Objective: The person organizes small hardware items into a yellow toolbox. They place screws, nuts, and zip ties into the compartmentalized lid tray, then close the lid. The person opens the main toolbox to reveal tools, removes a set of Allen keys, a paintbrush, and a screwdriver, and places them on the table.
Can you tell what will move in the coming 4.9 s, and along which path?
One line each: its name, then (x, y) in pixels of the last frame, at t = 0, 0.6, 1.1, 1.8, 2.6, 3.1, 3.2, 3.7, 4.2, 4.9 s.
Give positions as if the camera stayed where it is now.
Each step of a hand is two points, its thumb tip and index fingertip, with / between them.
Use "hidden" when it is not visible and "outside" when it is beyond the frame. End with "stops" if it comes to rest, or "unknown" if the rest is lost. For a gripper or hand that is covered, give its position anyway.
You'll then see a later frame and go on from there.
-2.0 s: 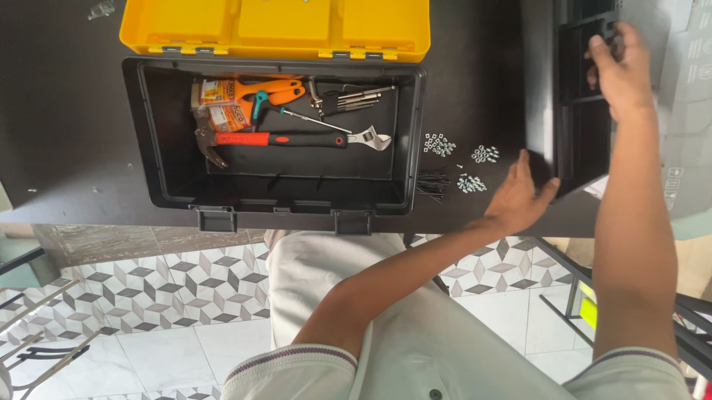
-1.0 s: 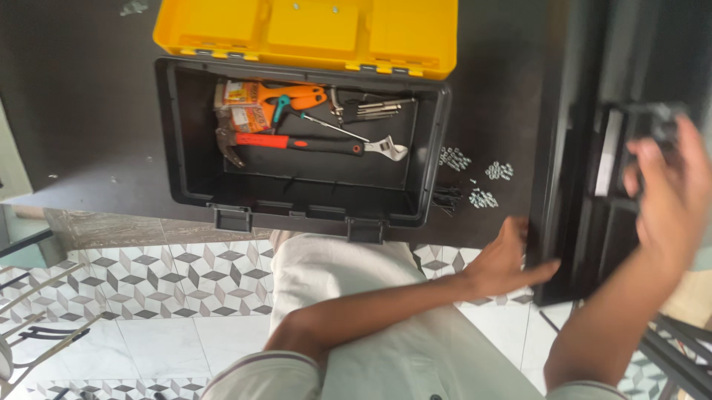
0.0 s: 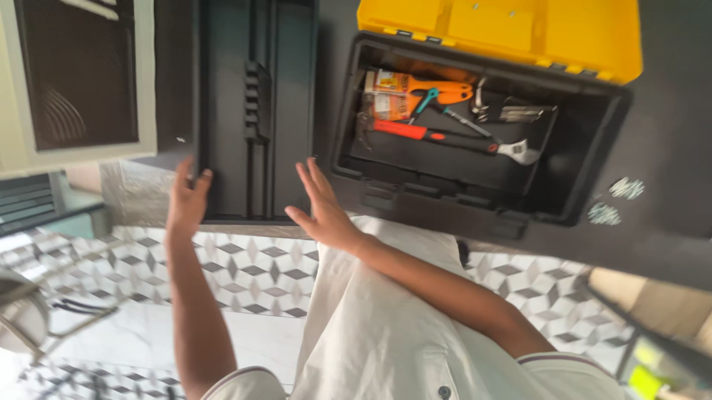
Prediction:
black plastic tool tray: (256, 102) (285, 90) (278, 96) stops
Allen key set in black holder: (504, 111) (504, 111) (504, 111) (501, 116) (475, 129) (423, 167) (418, 172) (401, 203) (437, 223) (528, 252)
thin silver Allen key: hidden hidden hidden hidden hidden hidden hidden hidden (483, 200) (582, 242)
left hand: (208, 170)/(193, 155) (234, 137)/(228, 127) (393, 159)/(397, 149) (500, 126)/(484, 123) (483, 153)/(462, 124) (418, 180)/(437, 175) (410, 187)/(427, 188) (408, 214)/(409, 218) (437, 240)/(441, 242) (526, 271)/(520, 270)
right hand: (289, 210)/(303, 164) (298, 209)/(295, 187) (507, 140)/(515, 109) (505, 126)/(510, 114) (474, 160)/(473, 133) (429, 201)/(433, 181) (434, 195)/(440, 181) (410, 200)/(415, 191) (522, 187)/(526, 184) (617, 224)/(623, 221)

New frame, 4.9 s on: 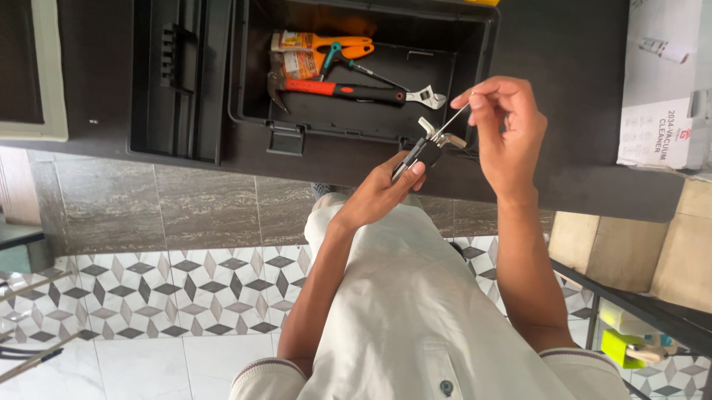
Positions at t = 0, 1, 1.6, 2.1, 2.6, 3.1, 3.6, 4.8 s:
Allen key set in black holder: (423, 153) (441, 163) (442, 162) (441, 154) (445, 152) (449, 157) (450, 151) (460, 159)
thin silver Allen key: (453, 119) (475, 136) (473, 130) hidden hidden hidden hidden hidden
left hand: (420, 165)/(423, 176) (442, 177)/(440, 171) (443, 174)/(436, 170) (441, 159)/(456, 167) (427, 149)/(459, 164) (429, 151)/(462, 169) (430, 146)/(464, 164) (445, 152)/(468, 176)
right hand: (474, 93)/(479, 90) (491, 112)/(497, 110) (484, 104)/(491, 105) (463, 132)/(464, 130) (459, 142)/(468, 124) (468, 139)/(473, 125) (472, 128)/(488, 111) (516, 96)/(527, 90)

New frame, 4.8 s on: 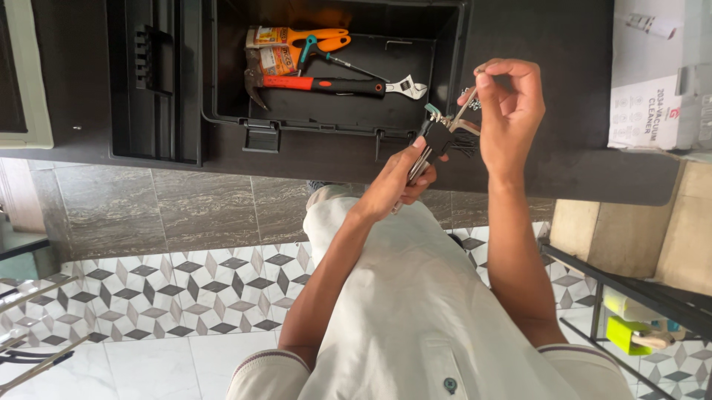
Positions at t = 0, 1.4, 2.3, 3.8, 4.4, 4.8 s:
Allen key set in black holder: (432, 144) (444, 146) (276, 125) (223, 141) (284, 134) (366, 126)
medium silver Allen key: (465, 107) (544, 161) (454, 134) hidden hidden hidden
left hand: (416, 138)/(442, 162) (432, 135)/(452, 165) (261, 122)/(302, 144) (197, 132)/(245, 159) (271, 126)/(307, 152) (353, 122)/(382, 146)
right hand: (480, 75)/(491, 69) (557, 143)/(561, 143) (300, 107)/(299, 87) (222, 93)/(226, 84) (294, 123)/(293, 114) (375, 115)/(375, 106)

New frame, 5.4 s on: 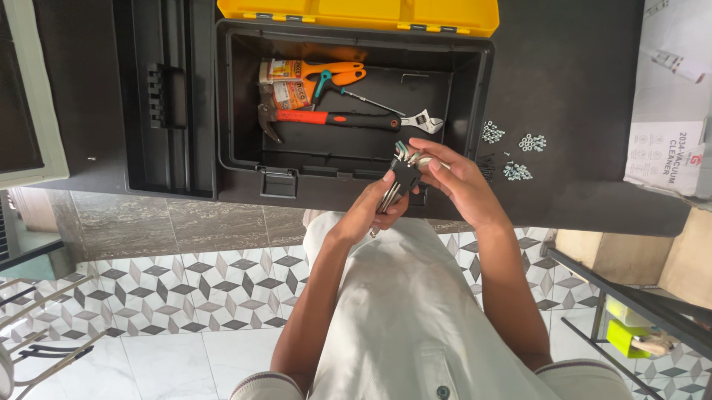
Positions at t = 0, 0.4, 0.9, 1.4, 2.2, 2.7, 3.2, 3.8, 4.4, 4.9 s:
Allen key set in black holder: (403, 178) (402, 174) (403, 169) (411, 176) (373, 174) (367, 165) (374, 159) (377, 162) (449, 164) (592, 110)
left hand: (387, 169)/(412, 197) (383, 166)/(413, 191) (387, 160)/(409, 195) (395, 167)/(416, 200) (371, 179)/(386, 196) (363, 174)/(372, 170) (367, 168)/(375, 168) (372, 172)/(376, 157) (439, 177)/(441, 155) (588, 117)/(582, 97)
right hand: (431, 160)/(414, 142) (432, 157)/(412, 144) (439, 155)/(415, 146) (445, 161)/(429, 148) (395, 188)/(389, 166) (385, 186)/(370, 166) (367, 187)/(365, 166) (368, 188)/(368, 175) (435, 193)/(436, 175) (582, 136)/(582, 118)

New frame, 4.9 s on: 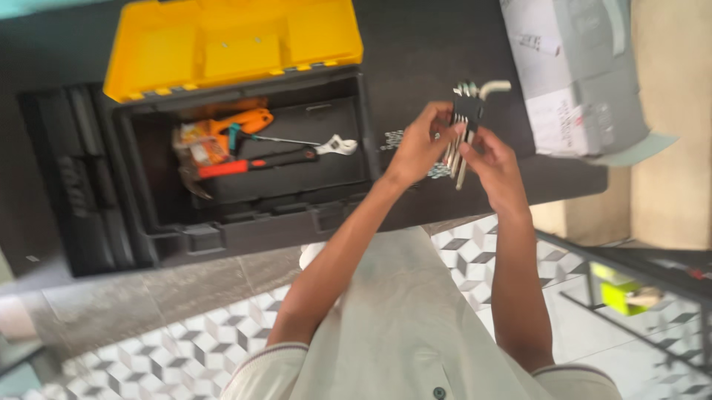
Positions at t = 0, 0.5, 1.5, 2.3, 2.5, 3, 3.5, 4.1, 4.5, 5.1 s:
Allen key set in black holder: (465, 118) (459, 55) (452, 61) (469, 57) stops
orange-handled paintbrush: (214, 127) (214, 127) (214, 127) (214, 127) (214, 127) (214, 127) (214, 127) (239, 138) (241, 137) (206, 149)
left hand: (462, 126)/(455, 107) (454, 62)/(443, 52) (448, 69)/(439, 64) (452, 103)/(449, 92) (408, 136)/(406, 124) (286, 166)/(290, 159) (256, 147)/(247, 139) (242, 144)/(250, 144) (239, 148)/(247, 144) (207, 154)/(220, 149)
right hand: (463, 144)/(461, 126) (465, 72)/(466, 56) (455, 78)/(462, 60) (458, 115)/(461, 100) (419, 130)/(418, 119) (308, 154)/(304, 145) (264, 149)/(261, 134) (274, 145)/(266, 129) (268, 148)/(260, 127) (244, 164)/(234, 145)

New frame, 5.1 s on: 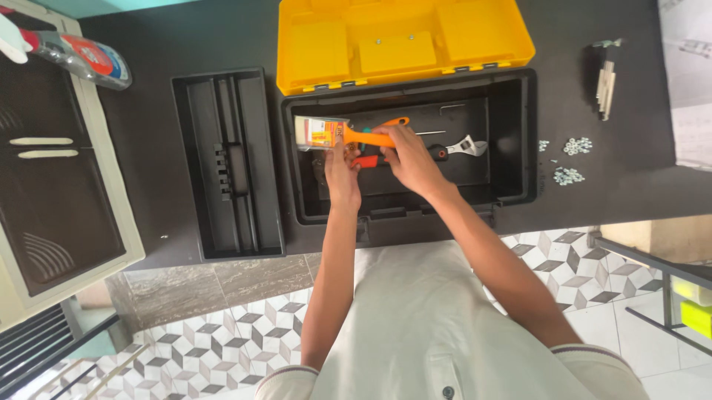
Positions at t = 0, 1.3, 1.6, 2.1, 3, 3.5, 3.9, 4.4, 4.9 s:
orange-handled paintbrush: (344, 134) (550, 123) (612, 105) (619, 102) (610, 79) (615, 75) (639, 77) stops
left hand: (336, 140)/(344, 136) (552, 143)/(543, 139) (614, 140)/(598, 124) (615, 142)/(601, 130) (618, 119)/(596, 110) (634, 119)/(623, 111) (651, 113)/(649, 102) (450, 115)/(447, 106) (435, 119)/(428, 110)
right hand: (383, 150)/(379, 131) (566, 187)/(552, 162) (624, 166)/(612, 145) (630, 151)/(617, 136) (609, 121)/(610, 105) (613, 118)/(622, 103) (633, 113)/(632, 101) (487, 119)/(481, 107) (463, 118)/(457, 101)

